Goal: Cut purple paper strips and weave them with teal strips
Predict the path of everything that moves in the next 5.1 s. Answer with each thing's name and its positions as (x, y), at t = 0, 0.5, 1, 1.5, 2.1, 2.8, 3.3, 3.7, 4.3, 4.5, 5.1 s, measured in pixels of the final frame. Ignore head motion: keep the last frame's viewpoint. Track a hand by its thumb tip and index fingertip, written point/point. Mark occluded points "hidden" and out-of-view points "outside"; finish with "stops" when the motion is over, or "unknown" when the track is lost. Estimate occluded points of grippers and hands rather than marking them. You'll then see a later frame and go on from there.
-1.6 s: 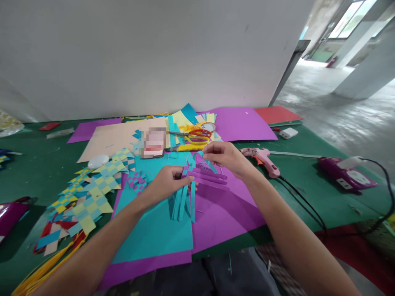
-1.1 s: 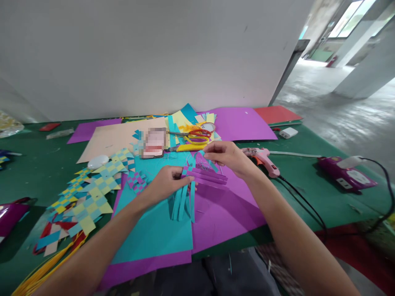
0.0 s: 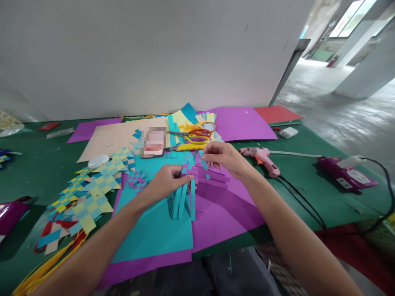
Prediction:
left hand: (194, 176)/(181, 184) (194, 177)/(179, 183) (194, 176)/(180, 183) (194, 172)/(187, 183) (198, 174)/(195, 173) (194, 182)/(198, 178) (196, 181)/(193, 175) (199, 183)/(196, 180) (199, 186)/(201, 185) (199, 182)/(200, 184) (199, 181)/(199, 186)
right hand: (201, 158)/(205, 157) (202, 159)/(205, 157) (202, 158)/(204, 157) (200, 163)/(203, 162) (199, 163)/(205, 164) (200, 162)/(206, 163) (195, 165)/(202, 166) (195, 163)/(197, 167) (193, 164)/(197, 155) (192, 160)/(203, 165) (196, 159)/(196, 162)

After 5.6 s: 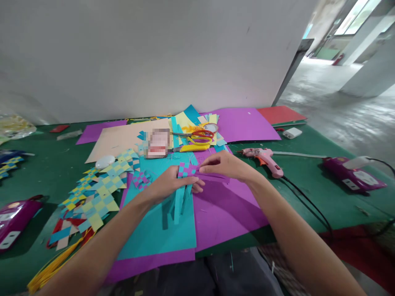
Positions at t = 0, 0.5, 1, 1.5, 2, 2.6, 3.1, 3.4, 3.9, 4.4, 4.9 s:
purple and teal woven paper strips: (189, 172) (190, 168) (192, 167) (192, 167) (191, 165) (192, 164) (252, 140) (265, 141) (251, 164) (215, 197) (215, 196)
left hand: (202, 178)/(200, 185) (202, 174)/(195, 172) (203, 173)/(196, 178) (196, 163)/(196, 172) (198, 166)/(192, 177) (193, 162)/(191, 167) (232, 248)/(241, 215) (225, 192)/(229, 172) (207, 178)/(215, 168) (216, 216)/(217, 200) (216, 211)/(215, 206)
right hand: (198, 170)/(199, 173) (201, 166)/(206, 170) (200, 165)/(208, 174) (199, 165)/(211, 173) (199, 164)/(215, 170) (200, 168)/(208, 176) (255, 146)/(250, 149) (270, 151)/(265, 152) (261, 171)/(247, 161) (228, 207)/(220, 198) (223, 207)/(219, 204)

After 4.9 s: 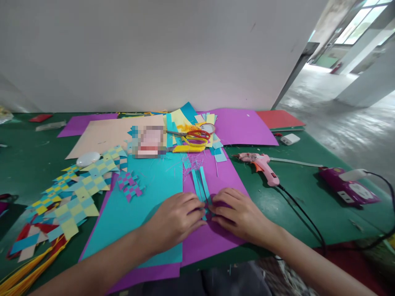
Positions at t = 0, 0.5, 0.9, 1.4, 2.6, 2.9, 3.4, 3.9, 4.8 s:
purple and teal woven paper strips: (206, 205) (208, 207) (209, 206) (208, 205) (210, 205) (211, 205) (209, 206) (211, 209) (214, 203)
left hand: (206, 222)/(205, 216) (204, 219)/(204, 215) (202, 222)/(207, 218) (203, 217)/(204, 221) (208, 217)/(203, 222) (208, 219)/(204, 224) (205, 217)/(209, 210) (207, 220)/(208, 217) (212, 221)/(209, 222)
right hand: (213, 217)/(210, 213) (218, 216)/(215, 210) (219, 215)/(215, 211) (218, 216)/(209, 213) (222, 216)/(221, 219) (221, 217)/(217, 213) (219, 215)/(212, 208) (222, 217)/(212, 210) (223, 215)/(215, 215)

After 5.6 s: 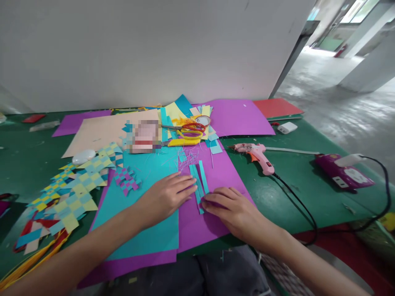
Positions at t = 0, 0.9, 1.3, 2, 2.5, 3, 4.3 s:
purple and teal woven paper strips: (202, 197) (207, 198) (204, 199) (206, 198) (208, 198) (207, 198) (201, 189)
left hand: (190, 197)/(200, 189) (205, 207)/(211, 190) (201, 216)/(200, 191) (199, 210)/(201, 207) (203, 211)/(208, 210) (206, 211)/(207, 212) (206, 224)/(206, 205)
right hand: (214, 213)/(200, 207) (223, 206)/(215, 198) (224, 207)/(215, 199) (224, 207)/(215, 199) (224, 207)/(215, 198) (220, 216)/(212, 207) (208, 196)/(200, 186)

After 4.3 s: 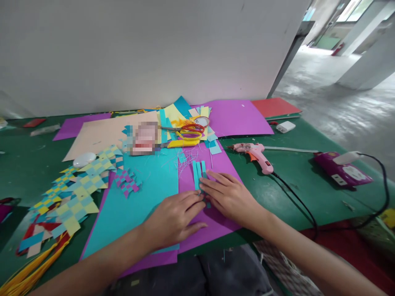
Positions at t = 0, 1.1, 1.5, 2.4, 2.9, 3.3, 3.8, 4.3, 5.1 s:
purple and teal woven paper strips: (201, 189) (206, 197) (209, 193) (206, 196) (206, 197) (206, 198) (207, 195) (207, 196) (207, 193)
left hand: (207, 225)/(207, 205) (203, 208)/(206, 204) (208, 208)/(213, 209) (202, 207)/(206, 210) (201, 210)/(202, 212) (202, 207)/(205, 202) (205, 212)/(206, 204) (204, 213)/(207, 205) (210, 213)/(210, 208)
right hand: (208, 196)/(200, 187) (218, 205)/(214, 204) (220, 207)/(218, 209) (220, 207)/(220, 211) (220, 208)/(220, 210) (219, 208)/(215, 206) (220, 207)/(215, 206) (220, 207)/(218, 209) (221, 207)/(220, 210)

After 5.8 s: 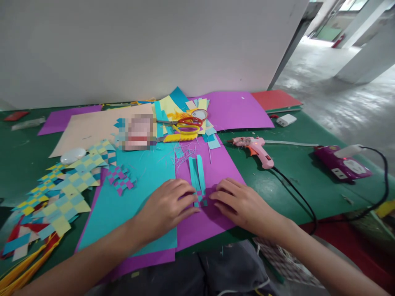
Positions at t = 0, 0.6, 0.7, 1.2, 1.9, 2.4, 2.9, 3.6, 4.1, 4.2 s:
left hand: (198, 210)/(198, 200) (196, 209)/(196, 205) (198, 209)/(196, 207) (197, 209)/(195, 207) (198, 206)/(197, 202) (198, 205)/(195, 199) (194, 202)/(193, 202) (200, 203)/(197, 195) (198, 210)/(205, 203) (199, 212)/(206, 206)
right hand: (216, 204)/(209, 199) (216, 206)/(206, 196) (217, 206)/(207, 196) (220, 208)/(211, 201) (207, 202)/(202, 189) (206, 201)/(200, 196) (208, 197)/(204, 195) (206, 198)/(204, 195) (220, 210)/(212, 197) (221, 211)/(212, 198)

